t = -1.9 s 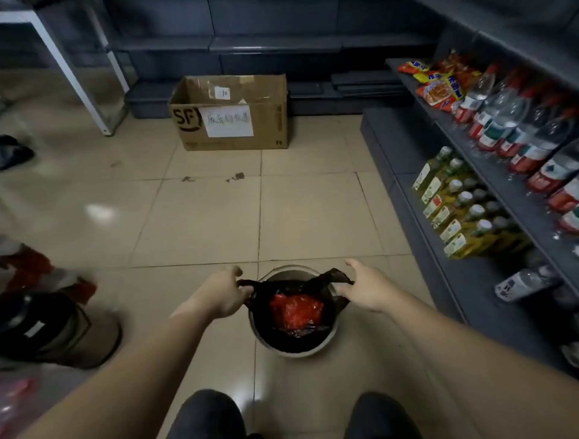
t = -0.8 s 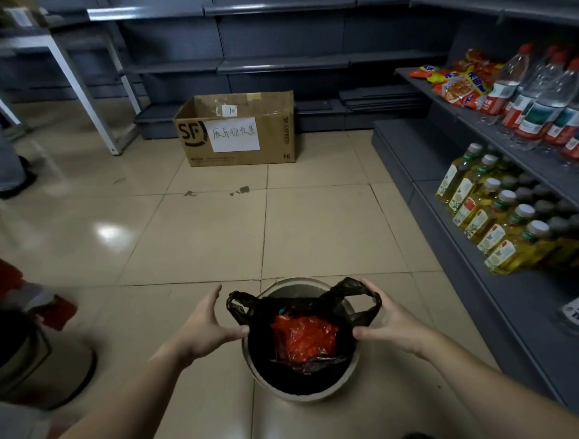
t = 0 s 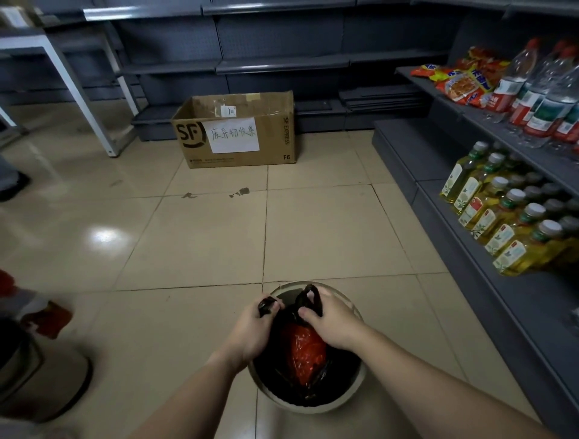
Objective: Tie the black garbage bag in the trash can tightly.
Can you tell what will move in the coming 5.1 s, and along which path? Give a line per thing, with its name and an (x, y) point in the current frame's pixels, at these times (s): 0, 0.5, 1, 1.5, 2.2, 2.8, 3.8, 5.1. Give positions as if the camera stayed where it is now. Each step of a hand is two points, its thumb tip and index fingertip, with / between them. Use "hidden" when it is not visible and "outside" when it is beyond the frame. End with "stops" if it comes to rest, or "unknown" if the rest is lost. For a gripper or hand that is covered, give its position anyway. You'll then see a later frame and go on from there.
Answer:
left hand: (276, 303)/(284, 310) (271, 297)/(278, 307) (284, 283)/(282, 305) (291, 303)/(299, 307) (301, 307)/(302, 293) (301, 315)/(291, 285) (300, 313)/(293, 310) (299, 302)/(294, 317)
right hand: (298, 306)/(299, 295) (330, 291)/(329, 292) (337, 285)/(333, 297) (330, 287)/(318, 280) (306, 299)/(292, 295) (304, 299)/(301, 295) (300, 307)/(295, 304) (303, 318)/(305, 320)

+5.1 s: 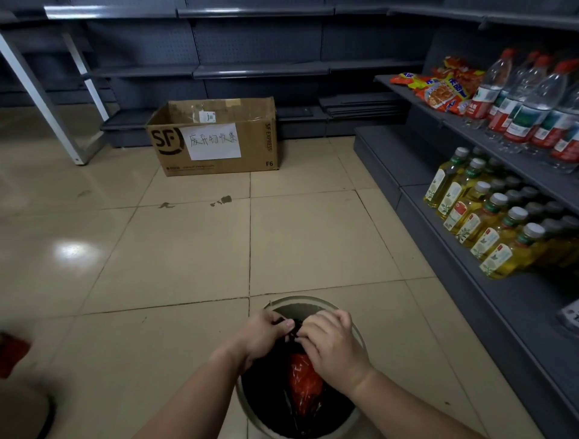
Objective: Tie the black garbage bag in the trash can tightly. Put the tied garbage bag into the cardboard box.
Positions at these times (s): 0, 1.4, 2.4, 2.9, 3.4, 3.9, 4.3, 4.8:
black garbage bag: (300, 387) (301, 384) (303, 402) (296, 393) (297, 396) (291, 367) (268, 294) outside
left hand: (293, 322)/(289, 339) (255, 314)/(254, 322) (307, 349)/(311, 343) (252, 351)/(244, 327) (251, 389)/(242, 333) (251, 383)/(240, 336) (231, 317)/(213, 310) outside/(17, 29)
right hand: (299, 340)/(302, 342) (379, 411)/(375, 411) (303, 371)/(298, 341) (302, 358)/(301, 369) (309, 359)/(299, 362) (327, 349)/(300, 338) (325, 279)/(291, 256) unknown

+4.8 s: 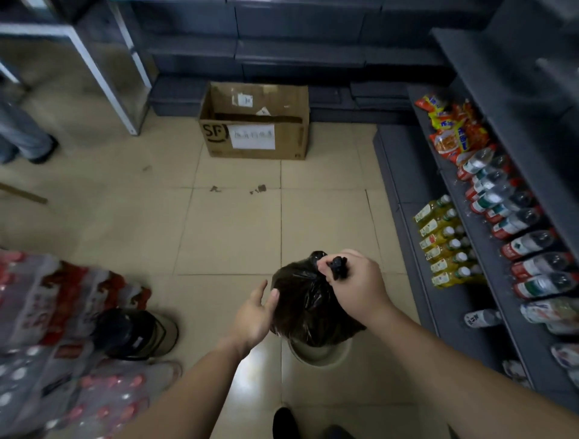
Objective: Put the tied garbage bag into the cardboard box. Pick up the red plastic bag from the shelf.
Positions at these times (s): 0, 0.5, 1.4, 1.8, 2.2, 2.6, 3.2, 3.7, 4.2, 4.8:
black garbage bag: (311, 304) (273, 215) (238, 44) outside (241, 1) (247, 31) (257, 98) (259, 107) (260, 67) hidden
left hand: (276, 289)/(265, 279) (237, 208)/(232, 200) (223, 50)/(223, 55) (223, 6)/(221, 15) (234, 14)/(228, 19) (244, 38)/(240, 36) (253, 105)/(249, 107) (254, 111)/(250, 112) (257, 62)/(254, 63) outside
right hand: (332, 273)/(320, 273) (282, 164)/(274, 159) (247, 18)/(243, 16) outside outside (254, 26)/(250, 23) (258, 94)/(256, 93) (257, 103)/(256, 103) (266, 61)/(272, 60) outside

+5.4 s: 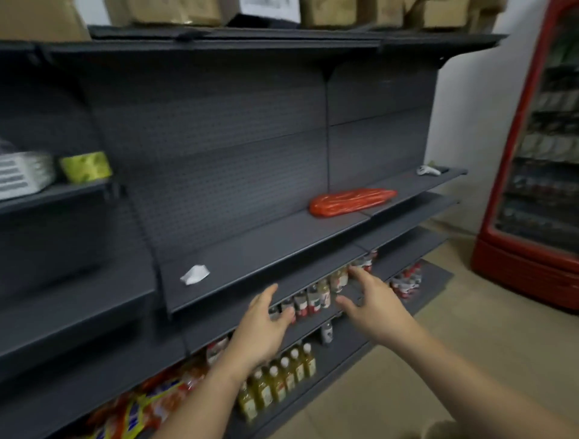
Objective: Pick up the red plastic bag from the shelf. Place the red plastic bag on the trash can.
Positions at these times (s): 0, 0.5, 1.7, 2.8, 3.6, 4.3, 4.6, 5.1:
red plastic bag: (349, 202) (349, 202) (359, 209) (486, 245) (486, 375) outside outside outside
left hand: (293, 304)/(276, 280) (374, 217)/(363, 205) (371, 193)/(368, 189) (489, 210)/(478, 220) (465, 343)/(465, 348) (447, 414)/(446, 419) (440, 423)/(441, 423) outside
right hand: (335, 297)/(350, 265) (396, 222)/(408, 209) (386, 191)/(393, 185) (541, 226)/(536, 235) (538, 381)/(536, 383) outside outside outside

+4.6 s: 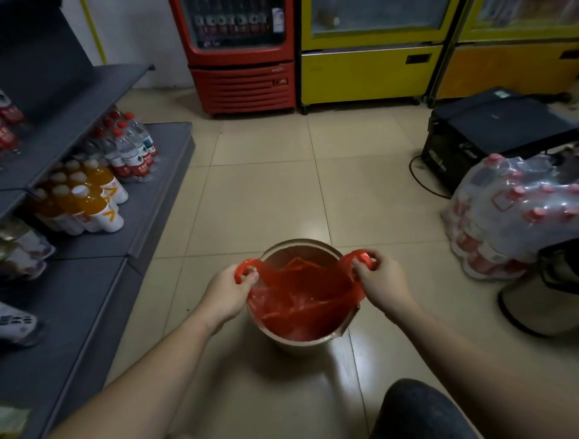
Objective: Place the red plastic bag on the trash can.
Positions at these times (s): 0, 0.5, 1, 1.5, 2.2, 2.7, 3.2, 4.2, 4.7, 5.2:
red plastic bag: (302, 299) (310, 310) (306, 305) (303, 322) (306, 323) (309, 323) (306, 309) (302, 302) (303, 330) (303, 330)
round beige trash can: (301, 297) (301, 297) (301, 297) (301, 297) (301, 297) (301, 297) (301, 297) (299, 291) (303, 327) (303, 329)
left hand: (255, 272)/(256, 271) (281, 316)/(288, 309) (256, 322)/(263, 327) (234, 360)/(258, 350) (255, 319)/(249, 296) (260, 310)/(256, 311) (254, 286)/(249, 288) (259, 268)/(259, 269) (257, 282)/(255, 280) (274, 285)/(272, 269)
right hand: (356, 259)/(358, 250) (354, 305)/(335, 298) (363, 303)/(354, 301) (363, 343)/(363, 343) (360, 303)/(366, 286) (365, 302)/(365, 303) (360, 270)/(357, 278) (344, 260)/(345, 265) (348, 274)/(350, 282) (329, 283)/(333, 272)

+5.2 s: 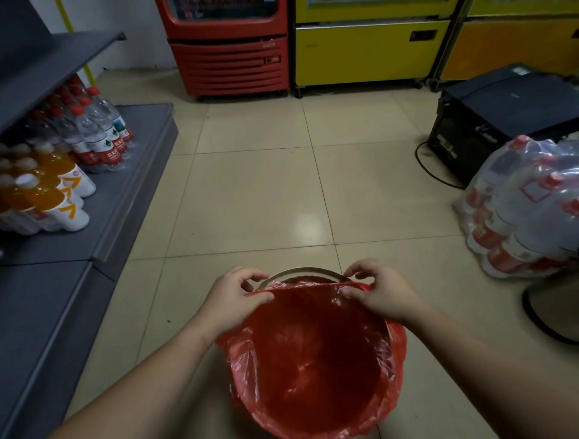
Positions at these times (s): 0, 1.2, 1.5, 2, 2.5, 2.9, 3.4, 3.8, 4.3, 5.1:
left hand: (272, 297)/(269, 277) (268, 276)/(268, 285) (269, 278)/(268, 285) (237, 326)/(229, 331) (227, 341)/(228, 355) (224, 341)/(225, 358) (226, 335)/(222, 333) (244, 358)/(241, 362) (231, 359)/(234, 367) (257, 399)/(247, 418)
right hand: (341, 293)/(345, 280) (348, 273)/(349, 285) (352, 284)/(348, 290) (375, 315)/(385, 307) (387, 317)/(392, 330) (380, 321)/(385, 335) (396, 321)/(405, 318) (388, 339)/(391, 355) (392, 344)/(383, 351) (370, 397)/(373, 421)

